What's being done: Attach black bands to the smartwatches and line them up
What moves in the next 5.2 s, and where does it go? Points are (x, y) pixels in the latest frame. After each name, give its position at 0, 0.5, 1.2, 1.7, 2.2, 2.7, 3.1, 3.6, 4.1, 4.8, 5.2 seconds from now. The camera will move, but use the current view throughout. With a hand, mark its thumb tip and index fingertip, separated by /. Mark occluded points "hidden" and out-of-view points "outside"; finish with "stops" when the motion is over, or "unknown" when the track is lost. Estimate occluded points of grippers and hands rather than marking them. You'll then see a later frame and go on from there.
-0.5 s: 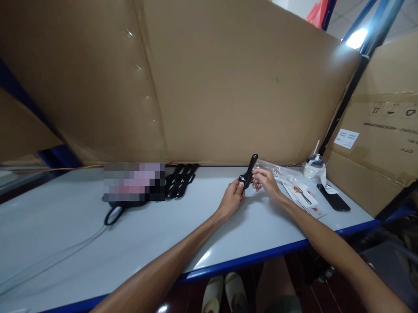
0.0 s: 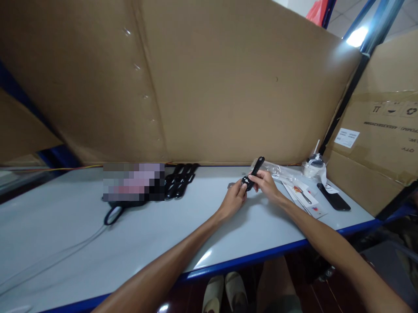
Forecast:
black two-handled spokeshave tool: (249, 181) (249, 181) (243, 177) (243, 177) (243, 181) (243, 181) (221, 179) (217, 178) stops
black two-handled spokeshave tool: hidden hidden hidden hidden hidden hidden hidden hidden (194, 175) (223, 175) (221, 178)
right hand: (248, 176)/(248, 178) (247, 174)/(249, 178) (245, 179)/(249, 181) (248, 174)/(250, 178) (244, 181)/(248, 189) (245, 177)/(246, 189) (243, 179)/(248, 191) (249, 175)/(253, 187) (261, 176)/(261, 179) (261, 178)/(258, 178) (250, 184)/(247, 182)

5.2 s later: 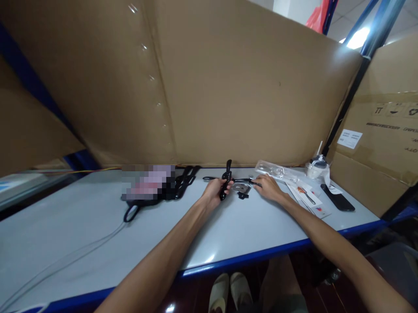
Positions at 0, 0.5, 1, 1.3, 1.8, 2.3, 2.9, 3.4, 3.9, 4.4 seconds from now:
black two-handled spokeshave tool: (227, 178) (228, 175) (229, 176) (231, 176) (230, 176) (231, 176) (231, 175) (235, 175) stops
small flat metal blade: (261, 186) (261, 186) (261, 186) (261, 186) (261, 186) (260, 186) (265, 182) (259, 176) (262, 172) (260, 179)
left hand: (227, 181)/(231, 177) (230, 179)/(231, 177) (230, 178)/(235, 178) (230, 178)/(235, 177) (230, 178)/(235, 178) (231, 178)/(236, 178) (232, 178)/(235, 178) (236, 176)/(236, 179) (234, 177)/(238, 179) (235, 177)/(240, 180)
right hand: (254, 184)/(251, 182) (257, 184)/(259, 182) (263, 178)/(263, 181) (272, 178)/(271, 180) (263, 187)/(262, 185) (263, 188)/(261, 186) (268, 180)/(262, 174) (260, 175)/(263, 175) (264, 167)/(262, 169) (261, 181)/(257, 174)

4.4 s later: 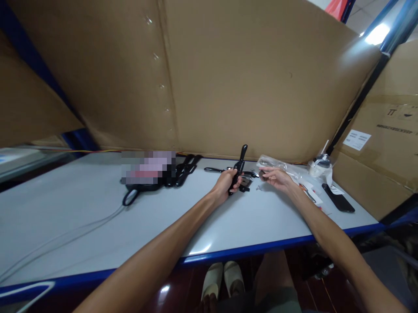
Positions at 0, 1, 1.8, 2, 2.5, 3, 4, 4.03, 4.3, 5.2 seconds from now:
black two-handled spokeshave tool: (238, 168) (247, 171) (250, 174) (250, 175) (250, 174) (246, 172) (246, 175) (247, 175) (249, 177) (244, 172)
small flat metal blade: (263, 174) (255, 175) (252, 172) (251, 173) (251, 173) (247, 170) (247, 172) (248, 172) (250, 175) (244, 169)
left hand: (238, 170)/(242, 174) (247, 170)/(244, 179) (252, 173)/(249, 181) (251, 174)/(250, 181) (251, 175)/(250, 181) (247, 172)/(243, 179) (247, 175)/(246, 181) (247, 176)/(246, 181) (251, 178)/(247, 183) (245, 173)/(242, 177)
right hand: (264, 176)/(260, 169) (257, 170)/(260, 171) (254, 172)/(257, 176) (253, 172)/(257, 176) (253, 173)/(256, 176) (275, 169)/(273, 171) (262, 176)/(261, 175) (263, 174)/(262, 173) (264, 172)/(265, 169) (267, 182)/(271, 182)

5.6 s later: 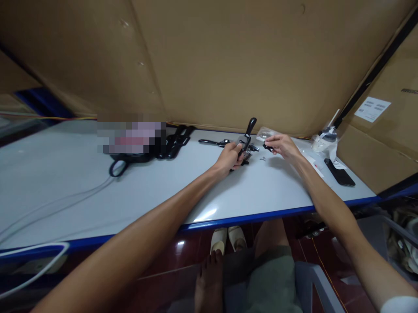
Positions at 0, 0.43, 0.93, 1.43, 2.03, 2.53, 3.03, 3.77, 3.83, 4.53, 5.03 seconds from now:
black two-handled spokeshave tool: (244, 143) (250, 149) (251, 148) (253, 147) (255, 146) (255, 145) (256, 145) (245, 138) (243, 138) (243, 139) (247, 143)
small black cap plate: (268, 148) (252, 149) (251, 148) (252, 147) (254, 145) (255, 145) (255, 144) (245, 137) (243, 136) (243, 138) (247, 142)
small silver screw: (263, 158) (263, 158) (263, 158) (263, 158) (263, 158) (263, 158) (263, 158) (263, 158) (263, 158) (263, 159) (262, 144)
left hand: (245, 144)/(241, 150) (250, 148)/(246, 153) (252, 148)/(250, 155) (256, 148)/(253, 155) (258, 147)/(252, 155) (260, 147)/(251, 155) (259, 146)/(251, 157) (248, 138)/(242, 150) (246, 137)/(240, 149) (244, 141)/(242, 151) (249, 143)/(245, 154)
right hand: (263, 144)/(266, 143) (250, 141)/(259, 143) (247, 139)/(255, 149) (249, 139)/(256, 147) (251, 138)/(256, 147) (253, 139)/(257, 146) (254, 139)/(257, 146) (265, 135)/(268, 144) (263, 147)/(268, 150) (262, 160)/(263, 160) (260, 144)/(265, 145)

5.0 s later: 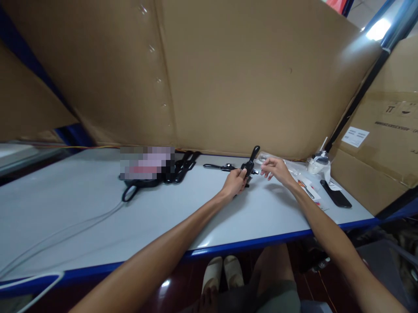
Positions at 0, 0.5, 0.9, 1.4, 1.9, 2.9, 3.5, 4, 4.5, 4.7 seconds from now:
black two-handled spokeshave tool: (248, 168) (253, 177) (253, 180) stops
small black cap plate: (248, 167) (253, 176) (253, 176) (253, 177) (252, 177) stops
small silver screw: (261, 170) (254, 172) (253, 174) stops
left hand: (249, 168)/(245, 177) (254, 176)/(251, 182) (257, 176)/(251, 184) (259, 180)/(254, 182) (259, 175)/(253, 180) (252, 178)/(252, 182) (249, 171)/(251, 182) (251, 169)/(252, 182) stops
right hand: (259, 168)/(263, 169) (253, 169)/(254, 173) (252, 173)/(252, 178) (253, 174)/(254, 176) (257, 174)/(250, 174) (253, 174)/(253, 178) (252, 172)/(255, 182) (251, 172)/(255, 183) (251, 171)/(255, 182) (253, 167)/(256, 180)

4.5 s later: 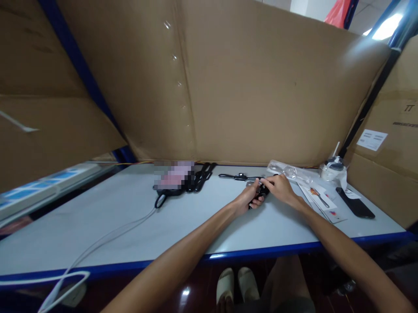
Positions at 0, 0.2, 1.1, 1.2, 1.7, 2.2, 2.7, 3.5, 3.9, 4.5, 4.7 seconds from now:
black two-handled spokeshave tool: (261, 190) (262, 189) (265, 185) (265, 185) (265, 180) (260, 175) stops
small black cap plate: (262, 189) (263, 189) (265, 183) (266, 183) (265, 179) (260, 174) stops
small silver screw: (261, 183) (262, 184) (264, 180) (264, 180) (264, 178) (259, 174) stops
left hand: (261, 177)/(263, 190) (261, 177)/(263, 189) (267, 184)/(268, 180) (267, 183)/(268, 179) (268, 182)/(267, 175) (263, 176)/(262, 171) stops
right hand: (262, 180)/(266, 190) (263, 175)/(267, 188) (267, 172)/(266, 182) (268, 171)/(266, 181) (270, 169)/(267, 182) (275, 168)/(274, 170) (267, 179)/(266, 178) stops

